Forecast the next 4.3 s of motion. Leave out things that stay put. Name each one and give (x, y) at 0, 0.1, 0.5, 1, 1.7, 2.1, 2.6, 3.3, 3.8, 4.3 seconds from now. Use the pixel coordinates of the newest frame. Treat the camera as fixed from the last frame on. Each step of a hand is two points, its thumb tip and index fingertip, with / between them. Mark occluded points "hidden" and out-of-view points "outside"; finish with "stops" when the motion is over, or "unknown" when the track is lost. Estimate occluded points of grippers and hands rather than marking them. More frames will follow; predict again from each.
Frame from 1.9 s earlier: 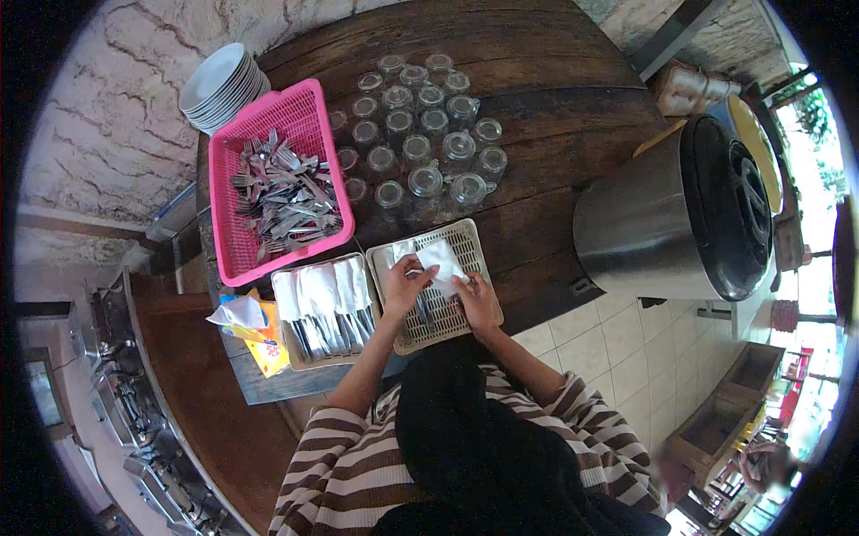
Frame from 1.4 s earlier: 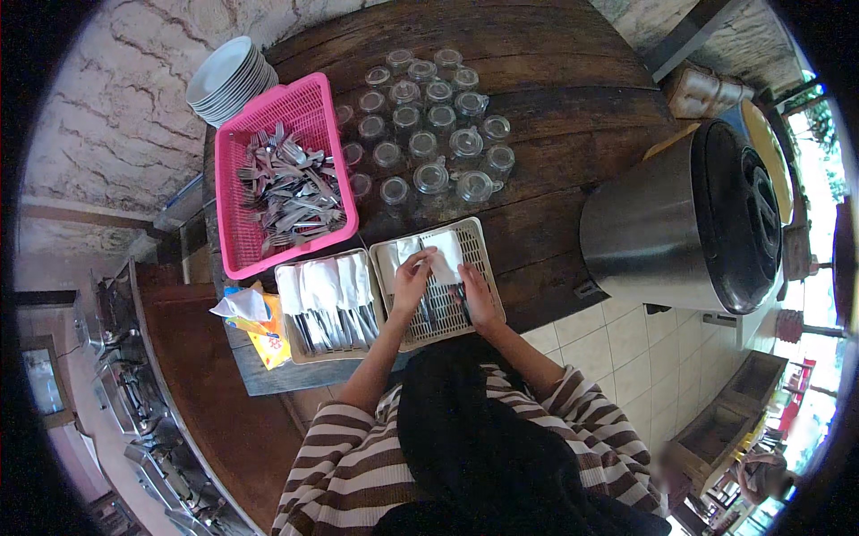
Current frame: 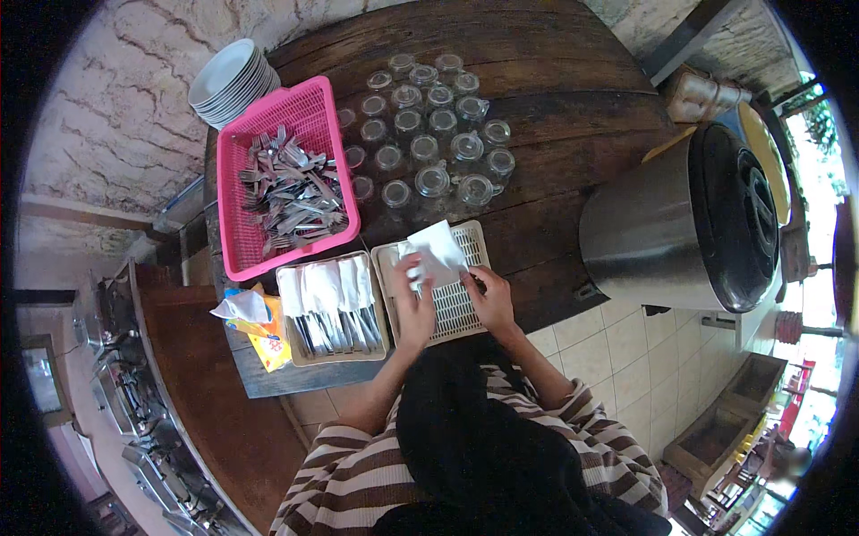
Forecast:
metal spoon and fork: hidden hidden hidden hidden hidden hidden hidden hidden (235, 219) (280, 232)
left hand: (427, 275)/(418, 257) (436, 275)/(432, 261) (439, 269)/(444, 273) (430, 283)/(432, 273) (384, 289)/(386, 277) (272, 249)/(271, 239) (301, 248)/(292, 240) (281, 242)/(274, 226) (224, 230)/(216, 208) (277, 285)/(273, 256)
right hand: (466, 276)/(467, 271) (464, 278)/(465, 274) (458, 273)/(455, 282) (446, 271)/(444, 275) (434, 270)/(443, 257) (308, 238)/(313, 228) (313, 235)/(316, 232) (294, 197)/(303, 189) (244, 224)/(248, 214) (282, 238)/(287, 228)

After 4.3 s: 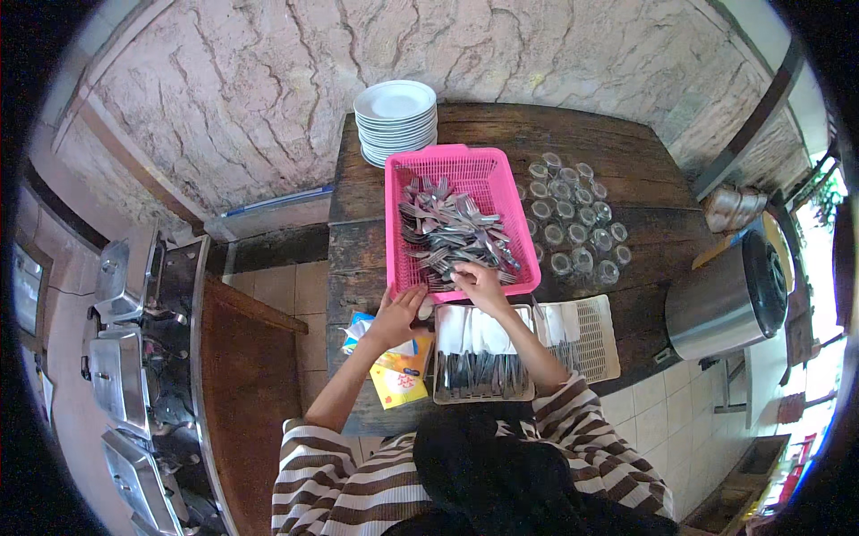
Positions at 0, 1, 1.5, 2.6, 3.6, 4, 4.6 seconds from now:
metal spoon and fork: (447, 271) (436, 293) (440, 307) (478, 280) (477, 295) (433, 365) (395, 398)
white paper napkin: (397, 344) (397, 344) (389, 336) (414, 305) (420, 387) (398, 389) (431, 350)
left hand: (427, 320)/(425, 293) (427, 285)/(425, 276) (380, 334)/(366, 324) (399, 267)/(401, 263) (429, 327)/(426, 313) (405, 401)/(394, 412) (401, 363)/(424, 361)
right hand: (452, 276)/(453, 270) (448, 300)/(452, 291) (452, 322)/(447, 337) (451, 304)/(459, 289) (468, 323)/(475, 317) (438, 392)/(450, 378) (414, 418)/(415, 395)

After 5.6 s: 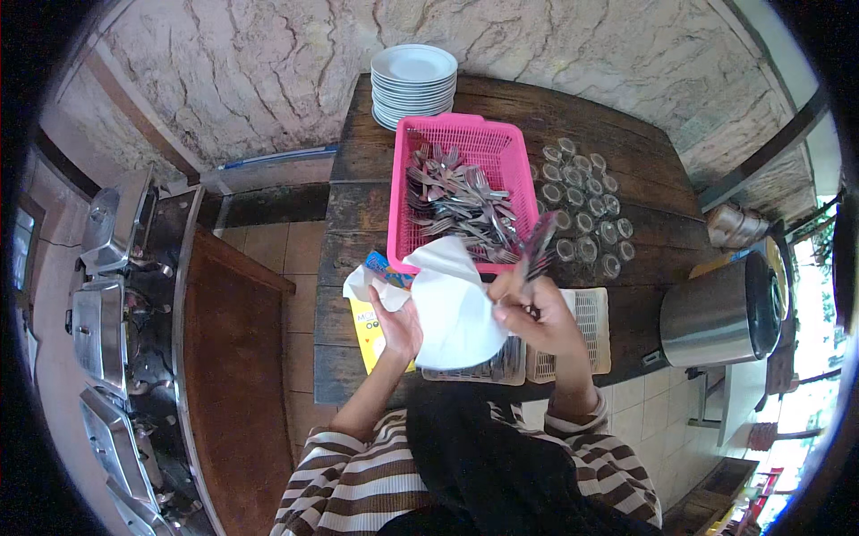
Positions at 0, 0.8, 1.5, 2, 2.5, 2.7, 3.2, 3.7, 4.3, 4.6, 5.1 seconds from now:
metal spoon and fork: (533, 257) (528, 242) (464, 256) (463, 261) (467, 253) (447, 254) (421, 292) (420, 314) (440, 350) (445, 350) (460, 357)
white paper napkin: (451, 308) (454, 294) (450, 293) (411, 304) (449, 304) (424, 280) (441, 276) (435, 282) (402, 298) (417, 304) (437, 307)
left hand: (367, 289)/(431, 276) (426, 302)/(427, 286) (431, 292)/(425, 252) (396, 260)/(398, 273) (410, 301)/(430, 299) (404, 287)/(420, 279) (412, 289)/(423, 300) (404, 285)/(423, 286) (424, 298)/(434, 289) (423, 301)/(418, 287) (434, 309)/(430, 288)
right hand: (498, 312)/(497, 295) (501, 274)/(511, 257) (466, 292)/(475, 272) (459, 309)/(458, 281) (470, 290)/(478, 277) (454, 288)/(454, 281) (429, 316)/(432, 314) (463, 303)/(437, 305) (453, 291)/(457, 272) (444, 291)/(448, 281) (454, 292)/(454, 279)

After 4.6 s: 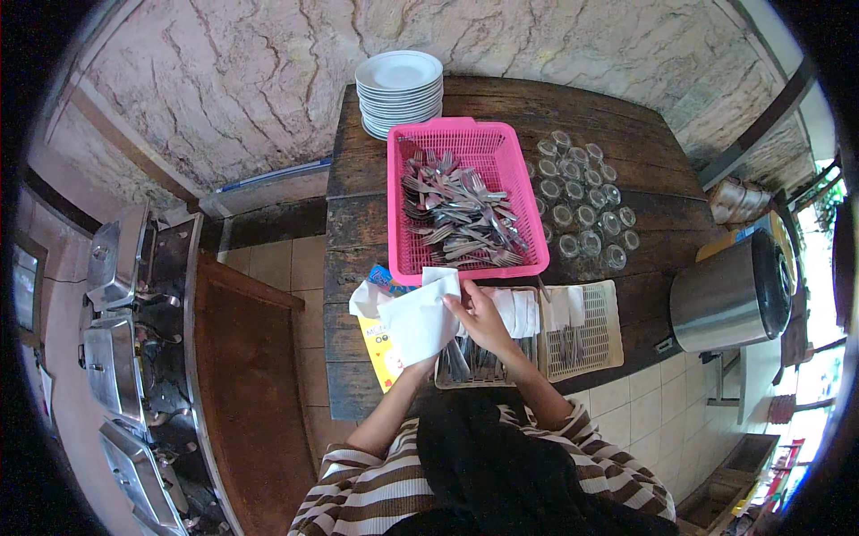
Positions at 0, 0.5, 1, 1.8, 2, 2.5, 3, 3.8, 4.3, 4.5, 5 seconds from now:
metal spoon and fork: (455, 358) (470, 364) (472, 362) (452, 348) (454, 351) (447, 343) (446, 325) (484, 336) (560, 352) (578, 341) (570, 337)
white paper napkin: (421, 318) (441, 318) (439, 308) (442, 291) (440, 294) (425, 289) (430, 298) (473, 311) (558, 330) (578, 321) (573, 311)
left hand: (429, 311)/(423, 297) (440, 319)/(434, 298) (416, 296)/(418, 288) (444, 309)/(440, 289) (440, 307)/(445, 296) (409, 298)/(420, 294) (401, 301)/(423, 285) (458, 300)/(462, 302) (542, 312)/(548, 307) (563, 317)/(560, 311) (571, 318)/(583, 302)
right hand: (448, 301)/(451, 290) (458, 300)/(457, 286) (467, 299)/(460, 303) (451, 307)/(456, 296) (447, 310)/(453, 302) (444, 327)/(448, 315) (452, 320)/(453, 313) (491, 329)/(491, 329) (565, 352)/(561, 352) (580, 342)/(574, 342) (568, 323)/(564, 325)

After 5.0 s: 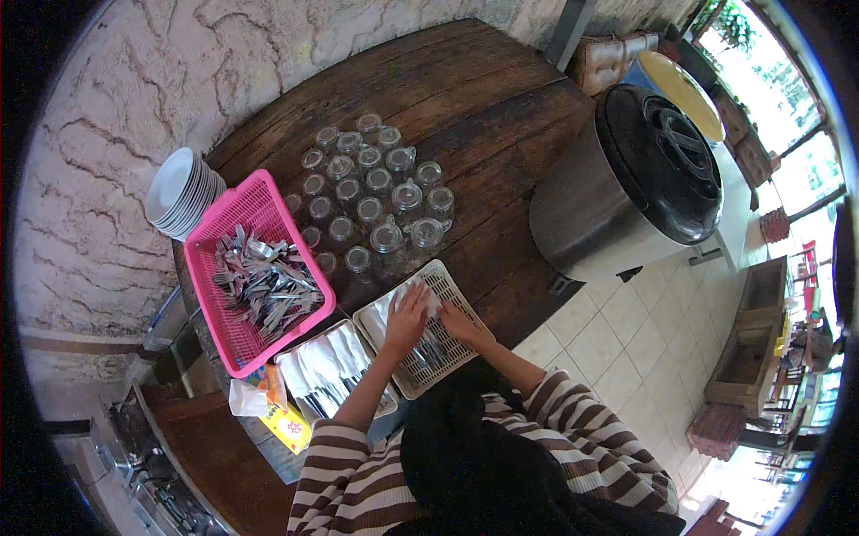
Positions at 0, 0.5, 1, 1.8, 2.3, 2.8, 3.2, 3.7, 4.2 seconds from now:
metal spoon and fork: (442, 326) (438, 323) hidden hidden hidden hidden hidden hidden (345, 387)
metal spoon and fork: hidden hidden hidden hidden hidden (209, 303) (234, 314) (222, 330) (247, 354)
left hand: (425, 312)/(428, 291) (425, 310)/(429, 290) (296, 327)/(289, 315) (263, 319)/(260, 309) (260, 316)/(260, 312) (202, 303)/(198, 297) (185, 318)/(182, 312) (185, 315)/(183, 308) (223, 328)/(217, 319)
right hand: (438, 308)/(439, 309) (439, 320)/(447, 312) (331, 313)/(339, 299) (291, 302)/(290, 298) (291, 298)/(290, 293) (301, 299)/(301, 293) (284, 303)/(287, 296) (221, 308)/(232, 317) (239, 346)/(249, 361)

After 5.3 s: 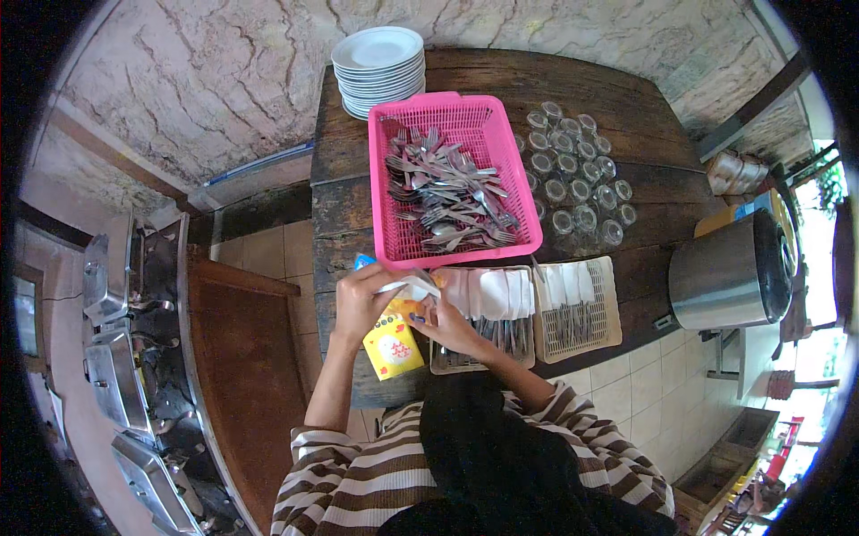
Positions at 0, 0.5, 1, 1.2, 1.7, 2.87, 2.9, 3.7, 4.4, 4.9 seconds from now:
metal spoon and fork: (428, 297) (482, 243) (514, 221) (514, 218) (503, 226) hidden hidden (550, 220) (554, 223) (519, 223)
white paper napkin: (407, 284) (410, 274) (475, 266) (466, 278) (494, 273) (463, 286) (462, 284) (476, 280) (478, 271) (460, 282)
left hand: (398, 286)/(400, 271) (384, 223)/(394, 236) (452, 318)/(465, 278) (457, 293)/(453, 240) (503, 318)/(443, 255) (445, 274)/(442, 268) (444, 274)/(441, 267) (435, 291)/(439, 285) (412, 291)/(409, 285) (380, 280)/(425, 262)
right hand: (415, 324)/(432, 296) (455, 273)/(471, 240) (480, 250)/(482, 228) (480, 255)/(489, 224) (491, 240)/(508, 224) (474, 256)/(473, 250) (475, 256)/(474, 250) (524, 232)/(524, 227) (539, 231)/(542, 232) (518, 237)/(521, 235)

